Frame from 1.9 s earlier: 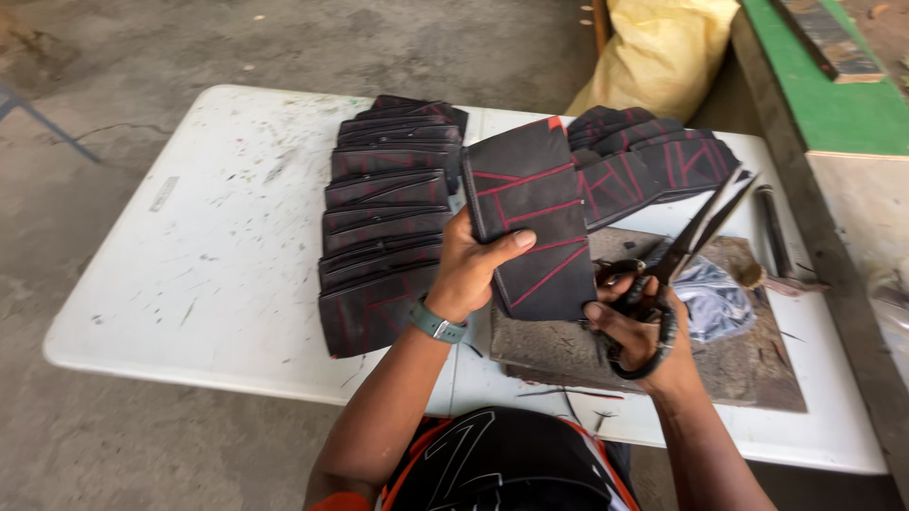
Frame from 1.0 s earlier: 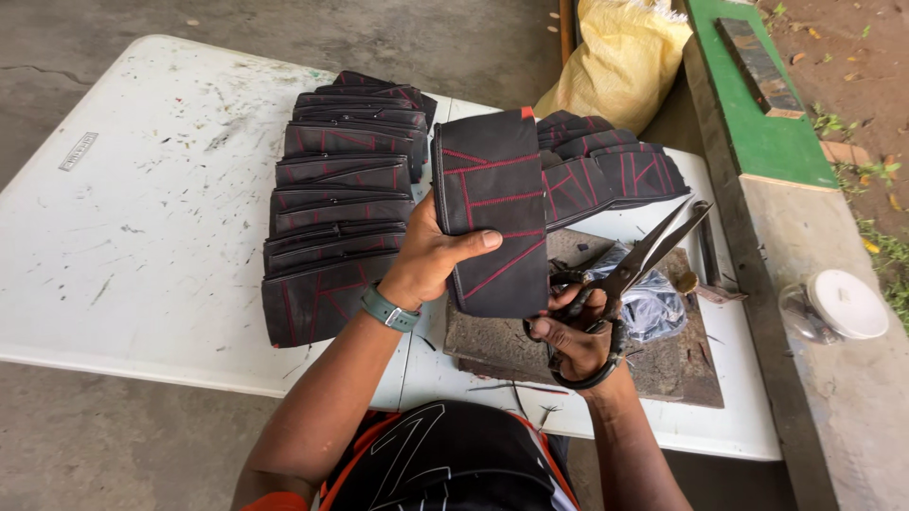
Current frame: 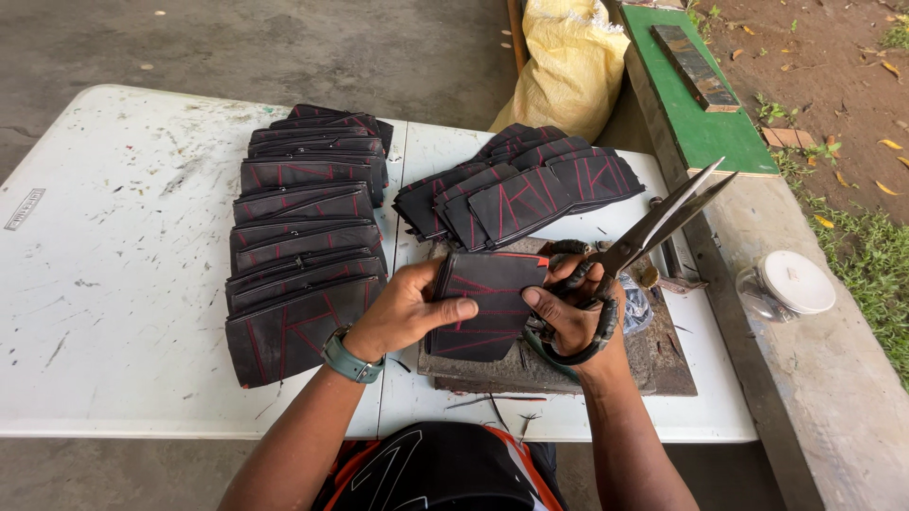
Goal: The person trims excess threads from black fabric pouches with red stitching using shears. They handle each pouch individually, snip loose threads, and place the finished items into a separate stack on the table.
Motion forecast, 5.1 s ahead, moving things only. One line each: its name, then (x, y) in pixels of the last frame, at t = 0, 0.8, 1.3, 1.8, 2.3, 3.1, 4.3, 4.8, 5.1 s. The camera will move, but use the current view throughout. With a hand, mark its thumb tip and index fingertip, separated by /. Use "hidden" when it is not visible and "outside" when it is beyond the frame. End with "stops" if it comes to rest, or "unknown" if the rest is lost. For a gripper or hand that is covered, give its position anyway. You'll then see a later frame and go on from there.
large metal shears: (619, 255) (592, 305) (573, 321) (571, 333) (563, 330) (567, 337) (568, 285) (566, 293) (589, 282)
black pouch with red stitching: (486, 302) (476, 298) (475, 305) (472, 307) (476, 314) (484, 321) (439, 237) (460, 258) (457, 256)
left hand: (471, 309)/(478, 286) (462, 300)/(464, 289) (461, 306)/(465, 293) (464, 308)/(468, 294) (471, 316)/(474, 303) (475, 326)/(481, 309) (371, 208)/(377, 192) (420, 236)/(418, 218) (427, 252)/(412, 219)
right hand: (530, 292)/(555, 277) (586, 325)/(622, 305) (581, 346)/(609, 314) (591, 360)/(610, 329) (591, 358)/(607, 317) (602, 350)/(617, 334) (516, 333)/(526, 310) (515, 324)/(521, 319) (529, 309)/(541, 302)

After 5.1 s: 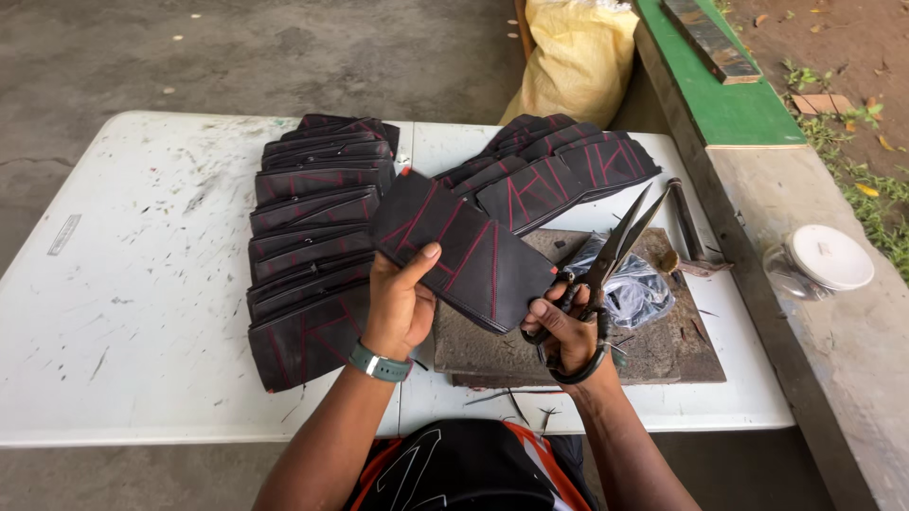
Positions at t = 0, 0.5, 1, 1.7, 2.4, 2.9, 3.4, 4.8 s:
large metal shears: (599, 270) (626, 272) (590, 272) (578, 285) (624, 261) (632, 248) (616, 247) (572, 327)
black pouch with red stitching: (463, 251) (455, 260) (476, 276) (467, 249) (494, 311) (492, 322) (501, 338) (479, 308)
left hand: (432, 249)/(416, 217) (427, 255)/(420, 223) (465, 296)/(463, 285) (467, 274)/(458, 224) (477, 337)/(477, 285) (480, 348)/(487, 303) (494, 286)/(493, 280) (475, 314)/(472, 300)
right hand: (540, 300)/(551, 292) (572, 313)/(575, 297) (570, 302)/(555, 310) (541, 321)/(531, 322) (556, 316)/(563, 295) (557, 291)/(571, 276) (542, 292)/(559, 278) (591, 352)/(614, 320)

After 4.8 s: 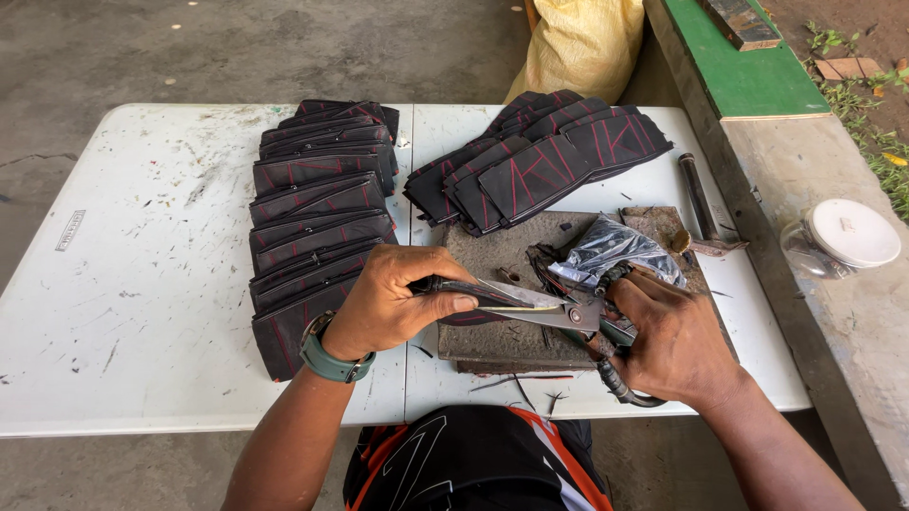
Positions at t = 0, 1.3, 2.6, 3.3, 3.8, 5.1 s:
large metal shears: (575, 315) (611, 241) (579, 229) (597, 263) (606, 260) (628, 262)
black pouch with red stitching: (476, 299) (452, 228) (483, 282) (510, 272) (475, 247) (498, 307)
left hand: (472, 306)/(469, 292) (377, 200)/(389, 185) (490, 311)/(489, 303) (486, 296)/(497, 269) (479, 285)/(471, 239) (480, 334)/(485, 287)
right hand: (596, 340)/(620, 307) (536, 266)/(562, 255) (539, 258)/(537, 269) (541, 308)/(556, 294) (571, 318)/(549, 289) (542, 302)/(561, 288)

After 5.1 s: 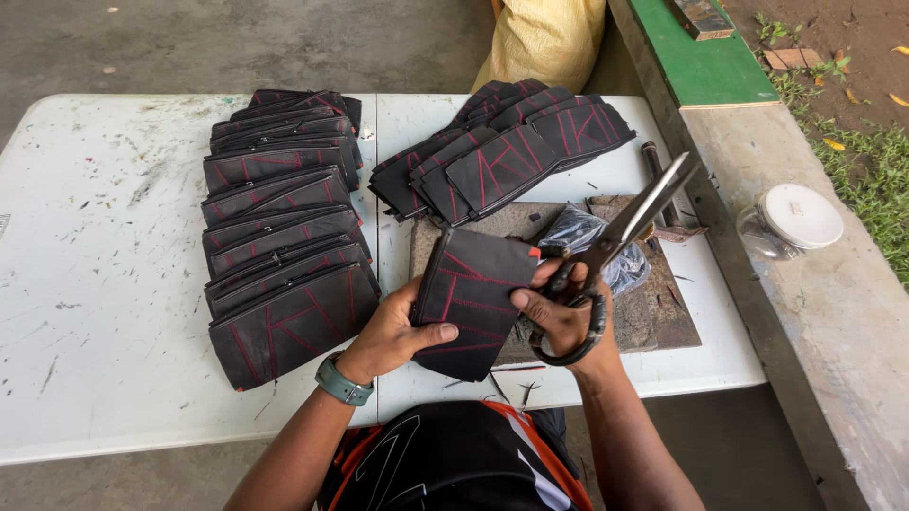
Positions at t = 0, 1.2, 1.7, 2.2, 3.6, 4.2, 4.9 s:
large metal shears: (599, 253) (573, 235) hidden hidden (674, 274) (670, 272) (678, 297)
black pouch with red stitching: (473, 302) (419, 274) (41, 315) (90, 301) (98, 318) stops
black red-stitched pouch with orange lining: (540, 150) (540, 150) (540, 150) (540, 150) (550, 151) (526, 159) (498, 249)
left hand: (455, 330)/(459, 282) (446, 303)/(434, 254) (115, 307)/(80, 267) (165, 324)/(133, 294) (487, 202)/(466, 168) (460, 176)/(446, 170) (522, 305)/(529, 270)
right hand: (516, 296)/(535, 280) (519, 291)/(530, 256) unknown

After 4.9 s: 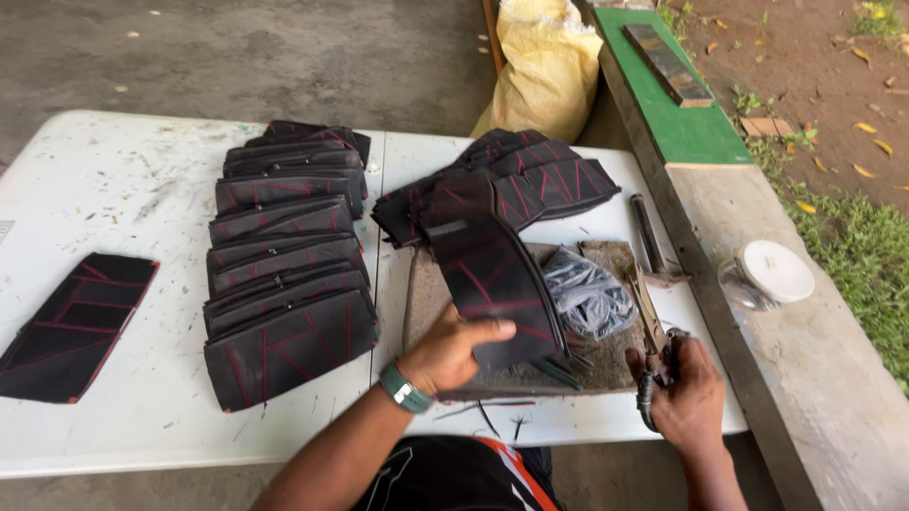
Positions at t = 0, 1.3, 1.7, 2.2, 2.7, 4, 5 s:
large metal shears: (655, 335) (651, 322) (556, 358) (609, 262) (551, 322) (578, 326) (577, 310)
black red-stitched pouch with orange lining: (490, 277) (459, 254) (438, 241) (448, 251) (422, 214) (447, 282) (429, 317)
left hand: (509, 332)/(517, 299) (486, 297)/(486, 265) (461, 268)/(466, 247) (471, 288)/(481, 275) (438, 246)/(444, 239) (463, 330)/(472, 287) (432, 326)/(438, 300)
right hand: (633, 353)/(669, 366) (606, 357)/(626, 368) (560, 402)/(549, 412) (538, 294)/(552, 284) (543, 362)/(527, 376) (559, 339)/(545, 361) (545, 319)/(566, 323)

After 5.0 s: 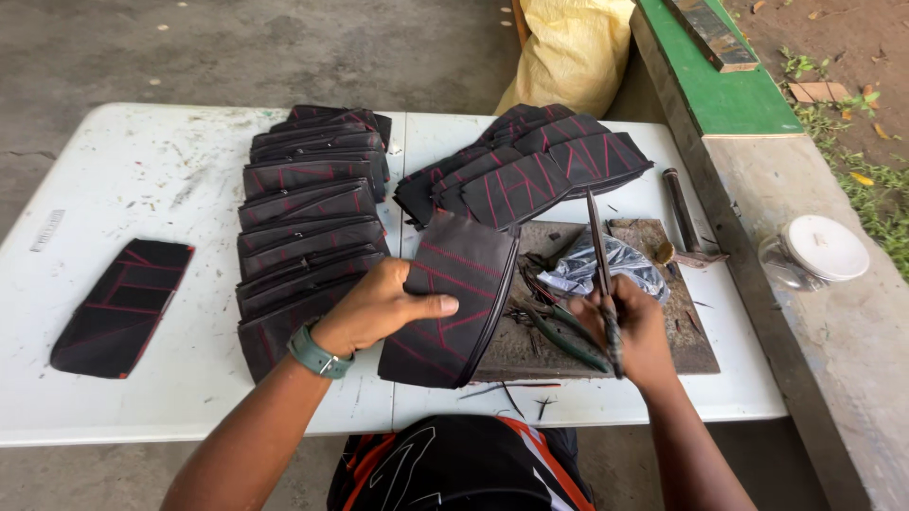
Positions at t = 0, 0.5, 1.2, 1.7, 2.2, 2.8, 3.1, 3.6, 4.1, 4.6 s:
large metal shears: (605, 295) (610, 321) (613, 327) (606, 329) (606, 328) (620, 263) (599, 254) (664, 343) (633, 358) (630, 358)
black red-stitched pouch with orange lining: (452, 301) (478, 321) (480, 334) (475, 342) (476, 341) (471, 350) (466, 351) (463, 304) stops
left hand: (455, 311)/(461, 285) (477, 331)/(497, 282) (485, 330)/(520, 278) (480, 334)/(522, 287) (480, 332)/(519, 286) (475, 332)/(498, 292) (469, 330)/(485, 298) (497, 356)/(527, 337) (515, 367)/(532, 350) (518, 365)/(540, 351)
right hand: (572, 305)/(594, 308) (611, 341)/(636, 329) (624, 343)/(646, 328) (620, 343)/(640, 325) (623, 345)/(642, 328) (562, 309)/(574, 301) (539, 297)/(559, 285) (676, 359)/(697, 344) (653, 377)/(667, 360) (663, 370)/(679, 368)

